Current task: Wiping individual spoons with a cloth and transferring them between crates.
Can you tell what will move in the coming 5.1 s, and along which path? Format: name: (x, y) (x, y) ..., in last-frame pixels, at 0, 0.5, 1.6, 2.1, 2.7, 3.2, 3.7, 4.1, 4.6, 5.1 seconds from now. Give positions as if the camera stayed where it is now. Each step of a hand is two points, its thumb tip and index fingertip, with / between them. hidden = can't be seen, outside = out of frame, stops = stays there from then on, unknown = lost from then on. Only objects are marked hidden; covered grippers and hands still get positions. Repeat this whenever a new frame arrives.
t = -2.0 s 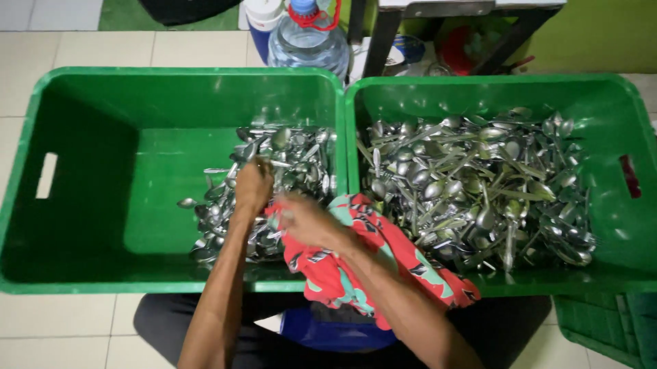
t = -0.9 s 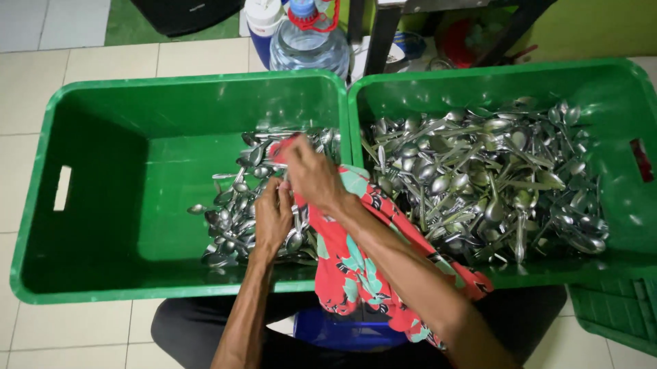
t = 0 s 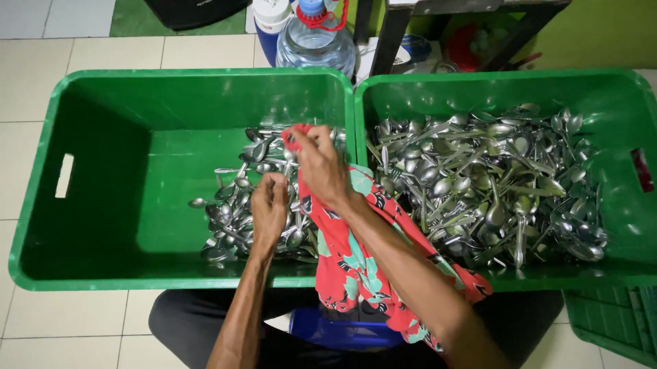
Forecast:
red floral cloth: (359, 251) (362, 253) (378, 252) (383, 252) (389, 245) (374, 251) (381, 237) (373, 241) (352, 237) (380, 254)
metal spoon: (286, 166) (280, 172) (299, 189) (294, 180) (265, 175) (278, 181) (261, 173) (256, 175) (250, 172) (298, 162)
left hand: (281, 181)/(292, 187) (287, 184)/(288, 187) (267, 148)/(272, 130) (259, 139)/(292, 130) (228, 140)/(236, 139) (265, 136)/(272, 118) (236, 144)/(246, 132) (226, 138)/(234, 128) (215, 149)/(215, 132) (286, 140)/(296, 125)
right hand: (298, 152)/(288, 134) (291, 168)/(280, 161) (288, 158)/(290, 169) (290, 162)/(292, 144) (290, 206)/(290, 195) (309, 161)/(303, 140) (284, 206)/(270, 183) (276, 215)/(280, 207) (338, 134)/(339, 131) (297, 162)/(289, 159)

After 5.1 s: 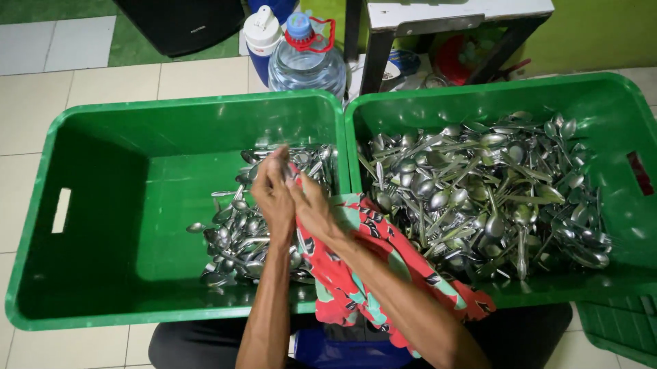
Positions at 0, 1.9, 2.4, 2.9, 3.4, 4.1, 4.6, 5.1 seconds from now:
red floral cloth: (375, 269) (387, 261) (379, 258) (381, 262) (375, 258) (375, 263) (317, 238) (443, 240)
metal spoon: (287, 182) (273, 192) (256, 194) (275, 187) (264, 198) hidden hidden hidden
left hand: (274, 161)/(284, 146) (249, 170)/(266, 165) (220, 159)/(230, 141) (259, 164)/(278, 151) (238, 158)/(252, 151) (271, 113)/(276, 98) (257, 212)/(292, 211) (366, 289)/(381, 270)
right hand: (286, 182)/(279, 179) (271, 212)/(266, 186) (283, 225)/(280, 221) (280, 205)/(277, 187) (276, 224)/(280, 225) (277, 250)/(280, 245) (315, 182)/(299, 174) (460, 128)/(459, 157)

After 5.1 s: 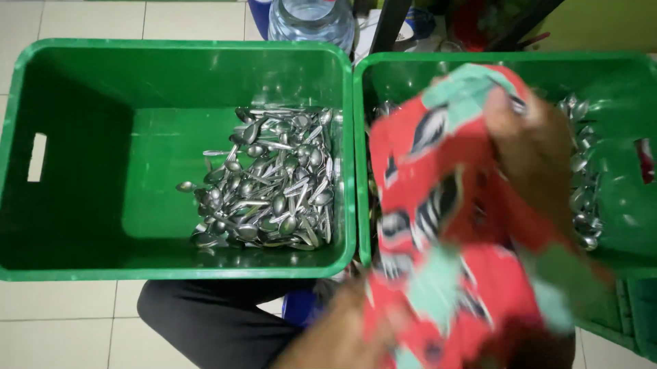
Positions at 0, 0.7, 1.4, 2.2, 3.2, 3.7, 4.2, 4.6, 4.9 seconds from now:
red floral cloth: (457, 220) (382, 226) (355, 232) (349, 233) (340, 243) (343, 238) (344, 242) (345, 242) (338, 234)
metal spoon: hidden hidden (281, 167) (256, 125) (280, 145) (281, 148) (274, 139) (278, 145) (289, 153)
left hand: (370, 266)/(385, 247) (358, 220)/(350, 212) (279, 175)/(278, 176) (275, 141)/(263, 143) (273, 158)/(280, 166) (275, 160)/(286, 168) (269, 160)/(282, 165) (276, 167)/(278, 172) (278, 175)/(280, 174)
right hand: (492, 100)/(484, 134) (395, 174)/(393, 159) (347, 159)/(356, 156) (342, 160)/(350, 164) (296, 150)/(293, 131) (297, 147)/(294, 124) (296, 147)/(283, 133) (292, 155)/(281, 134) (307, 134)/(309, 118)

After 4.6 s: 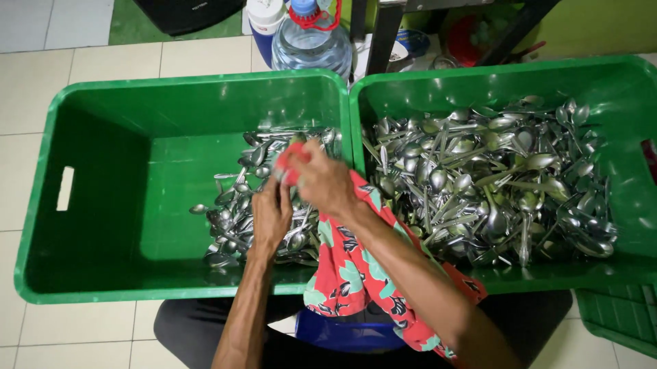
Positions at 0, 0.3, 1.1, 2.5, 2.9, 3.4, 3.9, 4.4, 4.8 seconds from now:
red floral cloth: (357, 256) (350, 248) (357, 255) (358, 216) (351, 225) (339, 248) (337, 251) (332, 244) (326, 244)
metal spoon: (287, 164) (299, 172) (294, 170) (249, 152) (272, 162) (289, 189) (291, 176) (291, 174) (294, 158)
left hand: (286, 185)/(288, 191) (289, 192)/(291, 192) (293, 182)/(298, 189) (255, 188)/(271, 202) (272, 183)/(283, 192) (301, 213)/(306, 205) (291, 200)/(296, 207) (287, 195)/(292, 214) (300, 186)/(288, 177)
right hand: (301, 174)/(290, 154) (314, 153)/(315, 137) (307, 166)/(303, 148) (397, 127)/(381, 138) (348, 156)/(340, 164) (300, 166)/(298, 168) (303, 153)/(306, 165) (306, 158)/(303, 173) (313, 163)/(317, 160)

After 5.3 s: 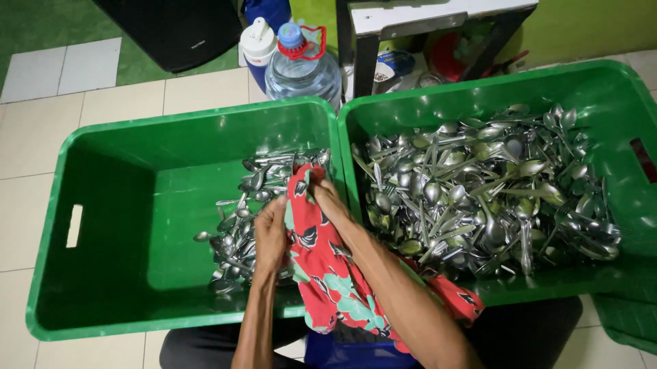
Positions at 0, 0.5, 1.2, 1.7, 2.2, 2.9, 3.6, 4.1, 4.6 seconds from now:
red floral cloth: (328, 261) (331, 262) (331, 258) (336, 270) (334, 269) (336, 276) (332, 273) (337, 275) (334, 264)
metal spoon: (292, 195) (299, 187) (299, 172) (286, 187) (281, 183) (259, 201) (270, 186) (260, 167) (255, 170)
left hand: (285, 196)/(297, 210) (298, 211)/(300, 220) (293, 212)/(300, 210) (294, 162)/(306, 183) (276, 161)/(296, 172) (227, 170)/(251, 176) (247, 164)/(273, 169) (263, 165)/(289, 159) (261, 181)/(275, 182)
right hand: (299, 183)/(299, 188) (308, 181)/(310, 180) (313, 183)/(313, 182) (290, 201)/(290, 203) (285, 212)/(289, 220) (291, 223)/(296, 232) (289, 220)/(283, 218) (292, 210)/(289, 209) (328, 178)/(320, 174)

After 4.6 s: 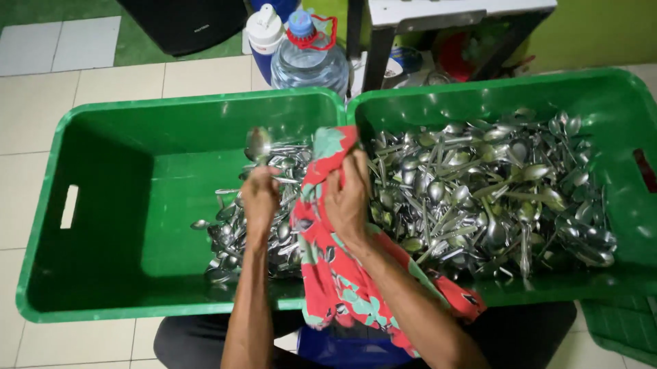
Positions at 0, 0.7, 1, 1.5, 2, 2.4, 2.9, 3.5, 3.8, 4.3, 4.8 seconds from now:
red floral cloth: (337, 256) (351, 270) (347, 257) (350, 270) (352, 268) (348, 260) (342, 255) (341, 256) (347, 271) (344, 265) (344, 263)
metal spoon: (259, 159) (297, 171) (306, 179) (293, 166) (298, 175) (303, 171) (306, 163) (307, 158) (298, 175) (274, 174) (265, 203)
left hand: (264, 171)/(278, 172) (295, 185)/(311, 202) (299, 185)/(317, 189) (292, 180)/(301, 192) (304, 190)/(306, 195) (301, 180)/(305, 186) (302, 181)/(310, 189) (307, 178)/(287, 161) (299, 157)/(315, 152) (270, 155)/(281, 155) (237, 155)/(257, 148)
right hand: (333, 170)/(326, 165) (300, 169)/(296, 161) (338, 149)/(336, 130) (299, 176)/(286, 161) (301, 170)/(293, 162) (322, 155)/(321, 141) (344, 145)/(346, 133) (309, 156)/(309, 163) (295, 182)/(294, 188) (288, 194)/(293, 201) (304, 179)/(306, 178)

